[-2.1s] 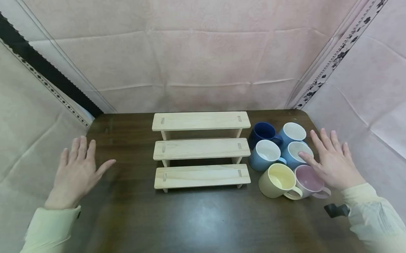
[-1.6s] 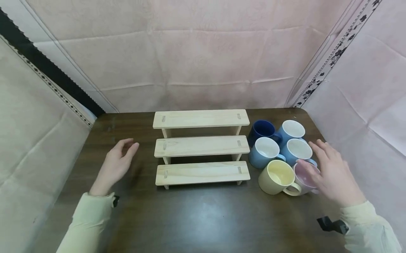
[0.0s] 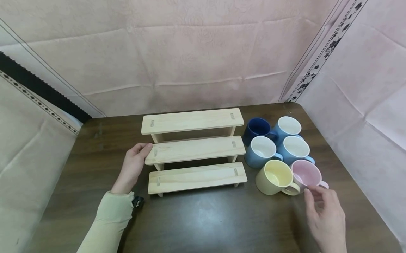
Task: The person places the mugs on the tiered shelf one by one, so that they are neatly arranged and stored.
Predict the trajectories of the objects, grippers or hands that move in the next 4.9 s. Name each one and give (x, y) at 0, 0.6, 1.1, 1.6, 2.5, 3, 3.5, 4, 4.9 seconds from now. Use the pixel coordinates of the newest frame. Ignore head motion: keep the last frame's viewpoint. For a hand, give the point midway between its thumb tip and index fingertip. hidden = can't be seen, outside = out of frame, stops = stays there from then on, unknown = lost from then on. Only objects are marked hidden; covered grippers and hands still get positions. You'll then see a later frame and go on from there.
left hand: (151, 144) (151, 147) (154, 150) stops
right hand: (307, 190) (298, 189) (293, 191) (289, 194) (288, 198) (288, 197) (288, 198) stops

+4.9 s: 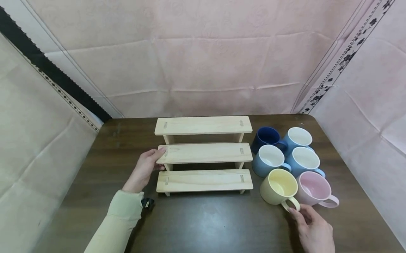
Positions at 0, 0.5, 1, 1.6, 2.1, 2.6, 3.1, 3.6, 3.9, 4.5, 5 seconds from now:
yellow mug: (279, 187) (282, 187) (286, 184) (291, 176) (284, 168) (272, 159) (252, 150) (235, 146) (226, 141) (215, 132) (211, 124)
right hand: (290, 208) (295, 208) (301, 205) (310, 196) (303, 182) (291, 174) (271, 165) (253, 157) (246, 151) (234, 143) (229, 134)

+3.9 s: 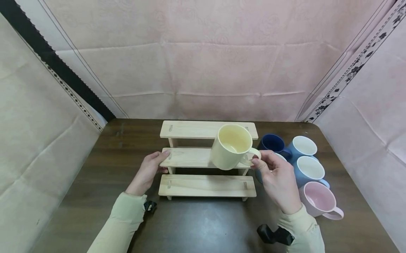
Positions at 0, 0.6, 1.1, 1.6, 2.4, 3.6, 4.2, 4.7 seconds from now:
yellow mug: (232, 147) (222, 137) (217, 129) (213, 124) (202, 117) (193, 117) stops
right hand: (251, 158) (240, 149) (235, 140) (229, 134) (219, 126) (209, 123) (206, 124) (206, 126)

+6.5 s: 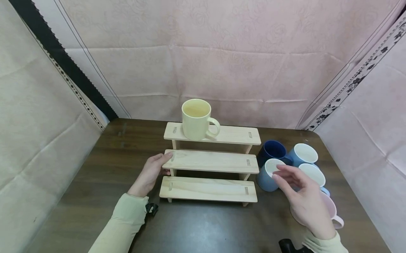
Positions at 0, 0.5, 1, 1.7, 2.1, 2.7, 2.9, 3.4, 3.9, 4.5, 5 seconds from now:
pink mug: (327, 207) (327, 207) (327, 207) (327, 207) (327, 207) (327, 207) (327, 207) (327, 207) (327, 207) (315, 207) (313, 206)
right hand: (274, 172) (312, 185) (328, 198) (326, 203) (330, 203) (325, 206) (328, 207) (338, 211) (331, 213) stops

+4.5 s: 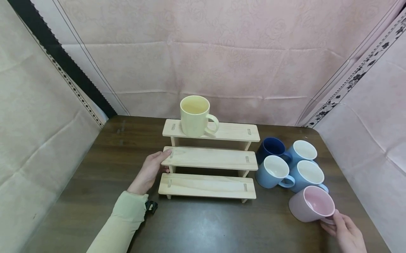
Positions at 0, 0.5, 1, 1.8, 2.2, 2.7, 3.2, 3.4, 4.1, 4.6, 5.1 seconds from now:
pink mug: (312, 204) (312, 204) (310, 204) (310, 204) (309, 203) (314, 202) (319, 187) (321, 180) (277, 139) (259, 126) (246, 120)

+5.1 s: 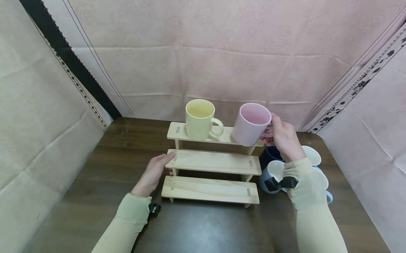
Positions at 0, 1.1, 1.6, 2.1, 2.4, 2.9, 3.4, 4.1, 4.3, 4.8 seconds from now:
pink mug: (251, 124) (241, 123) stops
right hand: (265, 122) (255, 118) (253, 119) (252, 119) (253, 119) (254, 122) (254, 127) (254, 127) (261, 127) (289, 147)

